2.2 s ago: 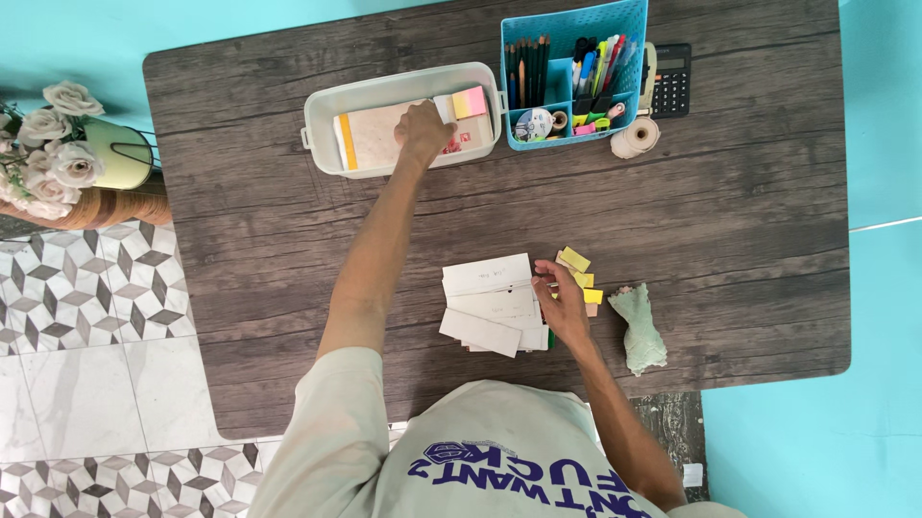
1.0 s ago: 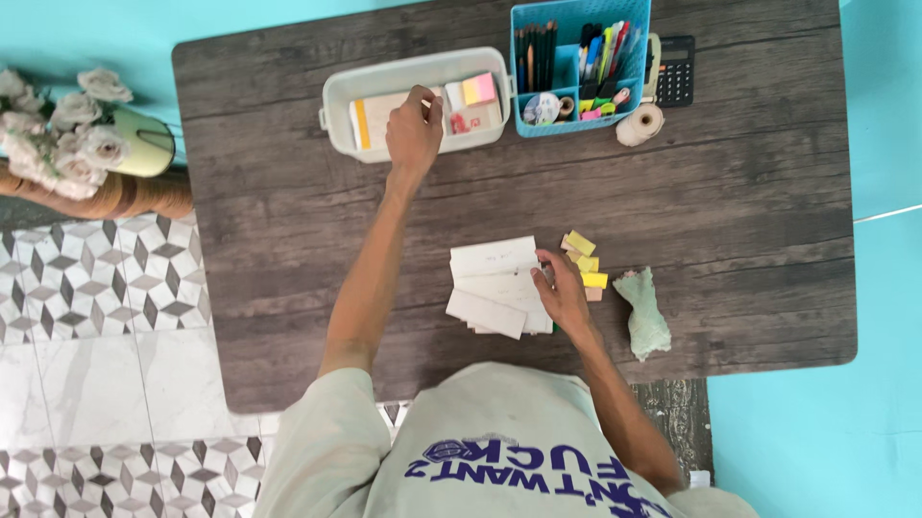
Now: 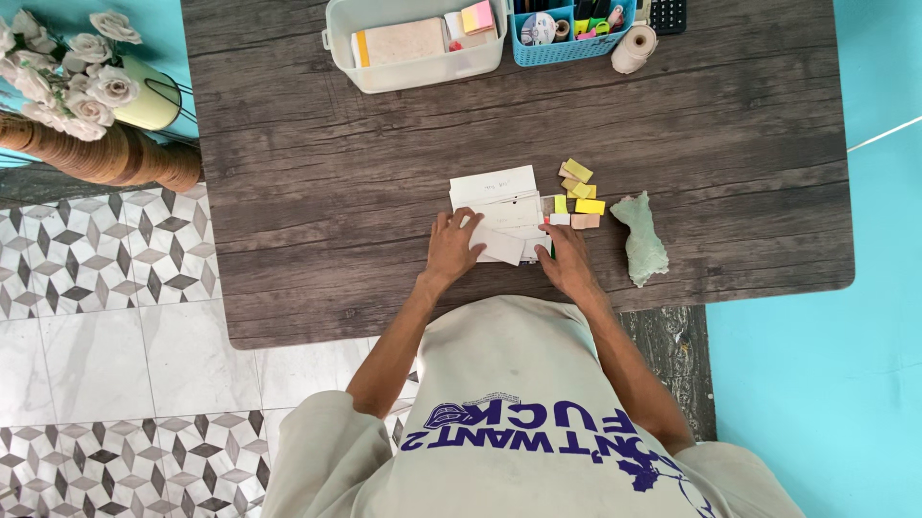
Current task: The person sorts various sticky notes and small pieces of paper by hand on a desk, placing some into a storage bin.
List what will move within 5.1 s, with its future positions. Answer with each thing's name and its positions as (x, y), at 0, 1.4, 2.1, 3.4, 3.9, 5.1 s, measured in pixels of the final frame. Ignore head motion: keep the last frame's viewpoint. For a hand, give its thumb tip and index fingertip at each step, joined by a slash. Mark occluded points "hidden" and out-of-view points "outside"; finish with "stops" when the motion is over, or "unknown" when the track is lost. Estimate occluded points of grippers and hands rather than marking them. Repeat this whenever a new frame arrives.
pale yellow sticky note pad: (578, 170) (575, 176) (509, 204) (479, 59) (481, 64) (478, 31)
left hand: (482, 248)/(481, 217) (487, 266)/(470, 224) (499, 197)/(501, 192) (467, 60)/(459, 57) (465, 68)/(458, 59) (480, 175)/(474, 162)
right hand: (539, 249)/(542, 227) (582, 193)/(588, 177) (516, 219)/(515, 196) (541, 209)/(546, 183) (541, 208)/(547, 184) (533, 234)/(538, 208)

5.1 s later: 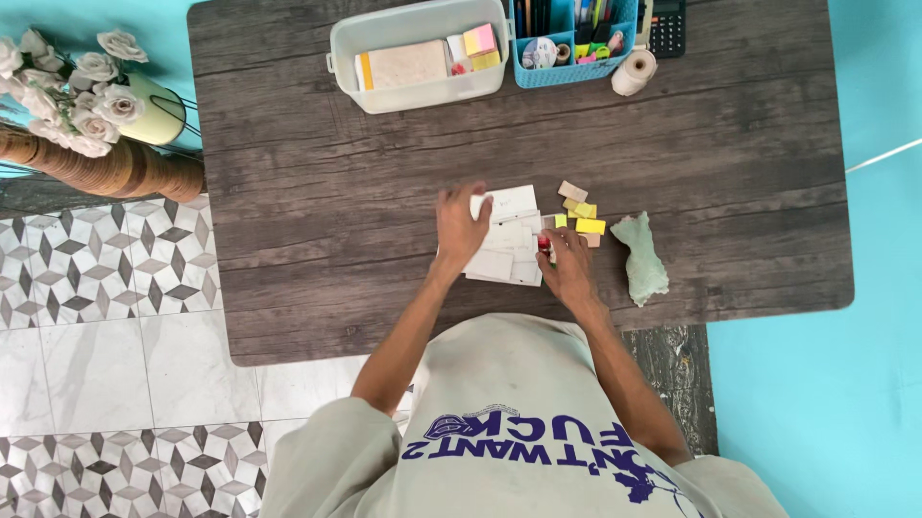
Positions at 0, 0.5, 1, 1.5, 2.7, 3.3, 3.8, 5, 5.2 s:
bright yellow sticky note pad: (591, 226) (591, 226) (586, 226) (583, 229) (517, 215) (494, 142) (483, 72) (491, 82) (491, 79)
left hand: (488, 201)/(482, 187) (492, 241)/(487, 225) (495, 247)/(489, 231) (494, 246)/(489, 230) (506, 211)/(502, 199) (473, 168)/(478, 148) (467, 92)/(465, 89) (472, 117)/(463, 97) (472, 115)/(463, 97)
right hand: (540, 257)/(546, 232) (558, 255)/(563, 235) (591, 234)/(596, 219) (593, 233)/(593, 222) (529, 227)/(530, 207) (538, 226)/(537, 208) (549, 236)/(547, 222) stops

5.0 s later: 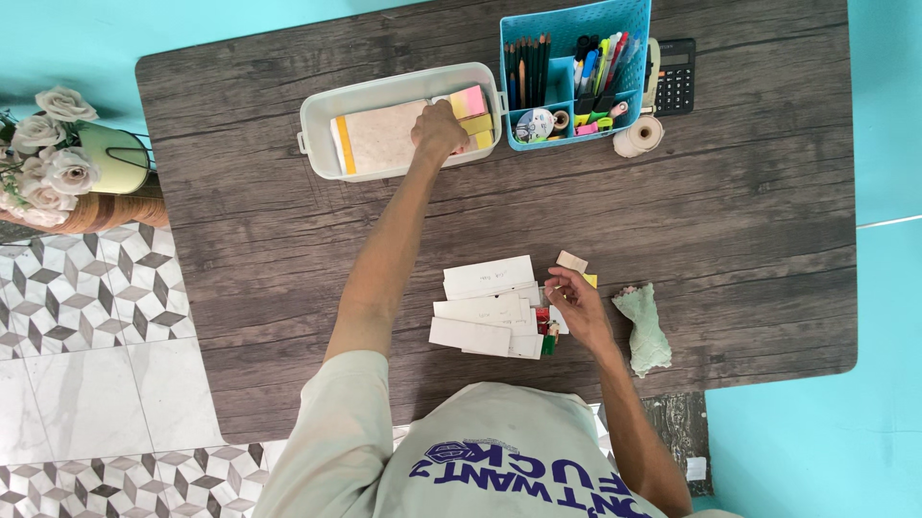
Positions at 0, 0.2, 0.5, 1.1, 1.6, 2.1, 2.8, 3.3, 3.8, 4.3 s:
peach sticky note pad: (572, 262) (572, 262) (572, 262) (572, 262) (572, 262) (562, 248) (549, 242) (512, 308) (505, 315) (508, 322)
left hand: (460, 148)/(449, 124) (460, 147)/(448, 124) (455, 119)/(443, 112) (457, 240)/(448, 230) (480, 299)/(473, 281) (479, 302)/(472, 283) (478, 301)/(470, 283) (488, 292)/(501, 286) (483, 301)/(484, 288) (480, 308)/(488, 298)
right hand: (548, 292)/(548, 271) (548, 293)/(549, 273) (550, 294)/(552, 273) (530, 313)/(536, 288) (535, 318)/(537, 296) (566, 252)/(575, 225) (548, 248)/(557, 229) (518, 303)/(508, 274) (524, 305)/(522, 282) (528, 304)/(524, 296)

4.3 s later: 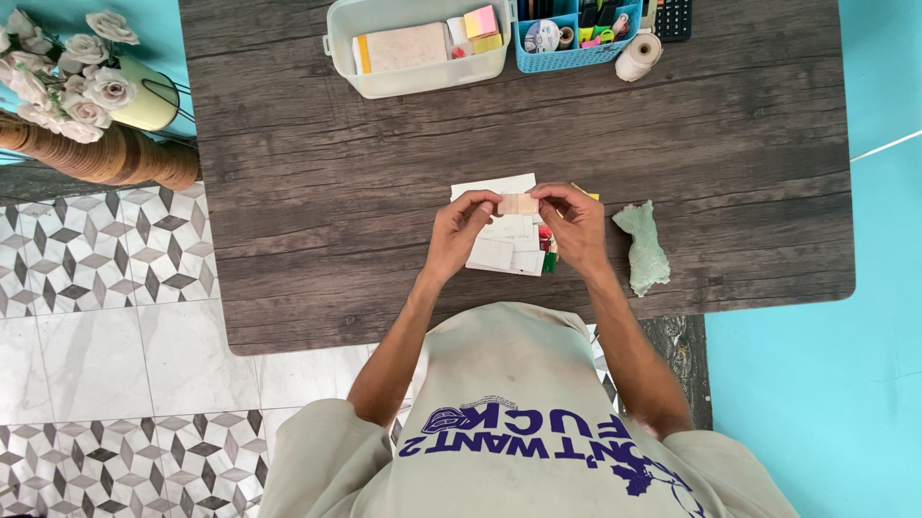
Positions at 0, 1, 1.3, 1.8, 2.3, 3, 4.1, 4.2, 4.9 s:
peach sticky note pad: (519, 204) (478, 71) (482, 81) (482, 81) (481, 83) (478, 55) stops
dull yellow sticky note pad: (571, 195) (571, 195) (571, 195) (571, 195) (571, 195) (571, 195) (570, 200) (570, 201) (540, 202)
left hand: (491, 209)/(499, 201) (464, 70)/(459, 66) (468, 85)/(461, 80) (469, 85)/(455, 74) (467, 81)/(453, 74) (466, 134)/(459, 127) (493, 241)/(487, 226) (491, 241)/(485, 228) (503, 214)/(500, 201)
right hand: (537, 204)/(534, 193) (549, 229)/(550, 207) (549, 229)/(549, 207) (546, 226)/(546, 210) (547, 230)/(548, 215) (538, 245)/(540, 221) (576, 218)/(588, 195) (573, 217)/(586, 194) (545, 216)/(552, 191)

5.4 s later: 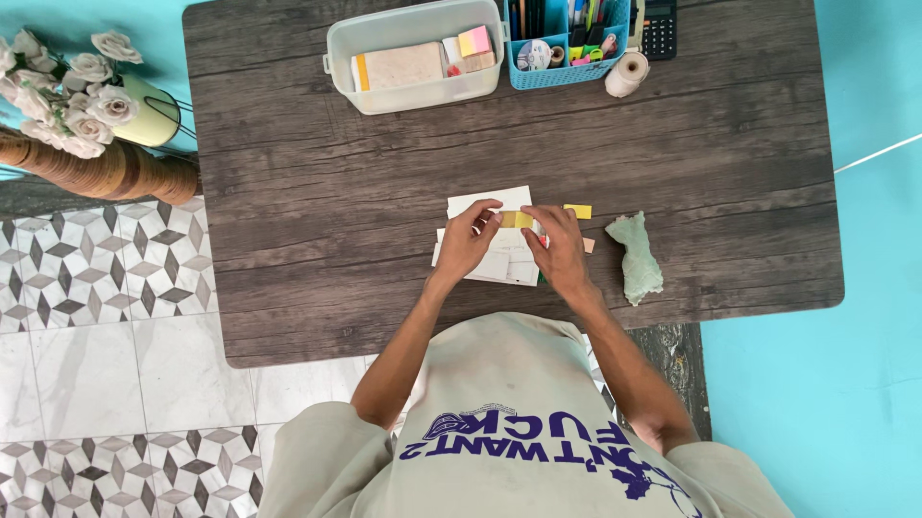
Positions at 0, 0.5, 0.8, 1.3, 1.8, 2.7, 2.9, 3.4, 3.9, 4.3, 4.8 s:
dull yellow sticky note pad: (516, 219) (492, 158) (469, 44) (477, 56) (480, 66) (479, 64) stops
left hand: (499, 218)/(501, 208) (471, 173)/(478, 160) (447, 68)/(449, 61) (460, 73)/(459, 72) (461, 92)/(455, 80) (460, 92)/(451, 84) (458, 82)/(449, 76) (456, 93)/(448, 81) (484, 215)/(476, 199) (488, 228)/(482, 212) (488, 231)/(481, 214)
right hand: (524, 231)/(525, 209) (531, 237)/(535, 207) (534, 241)/(542, 214) (543, 237)/(550, 212) (545, 234)/(553, 210) (546, 236)/(553, 212) (547, 235)/(554, 211) (541, 234)/(548, 208) (527, 261)/(530, 236) (562, 231)/(565, 209) (574, 219)/(576, 199)

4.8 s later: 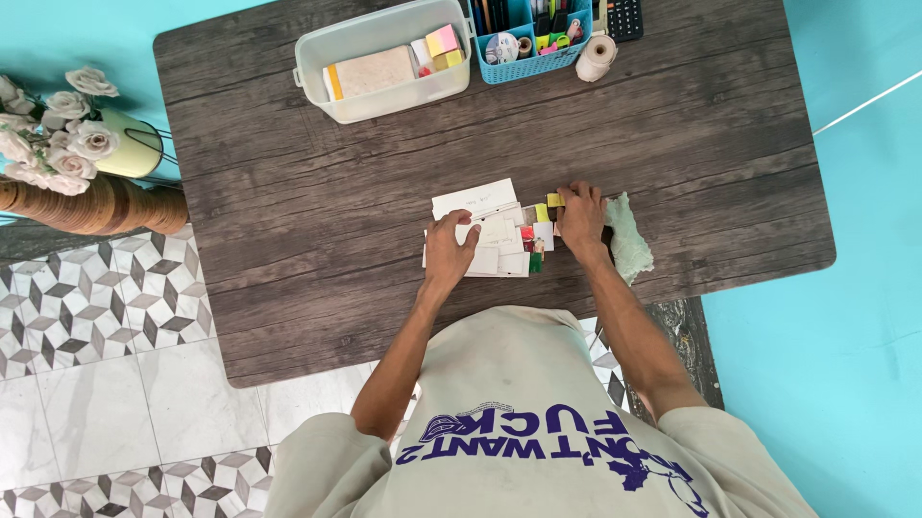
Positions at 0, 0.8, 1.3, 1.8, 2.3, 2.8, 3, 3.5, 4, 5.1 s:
yellow sticky note pad: (558, 199) (512, 200) (504, 195) (505, 202) (502, 227) (472, 137) (443, 74) (451, 100) (456, 103) (453, 73)
left hand: (477, 230)/(468, 214) (493, 204)/(497, 197) (486, 207)/(486, 194) (490, 217)/(492, 203) (502, 225)/(501, 206) (452, 149)/(458, 137) (431, 84)/(431, 76) (436, 104)/(433, 102) (442, 115)/(431, 108) (438, 75)/(424, 67)
right hand: (561, 210)/(561, 191) (509, 216)/(511, 188) (521, 198)/(516, 180) (521, 205)/(520, 192) (507, 221)/(495, 208) (525, 212)/(525, 185) (527, 220)/(528, 196) (535, 221)/(535, 196) stops

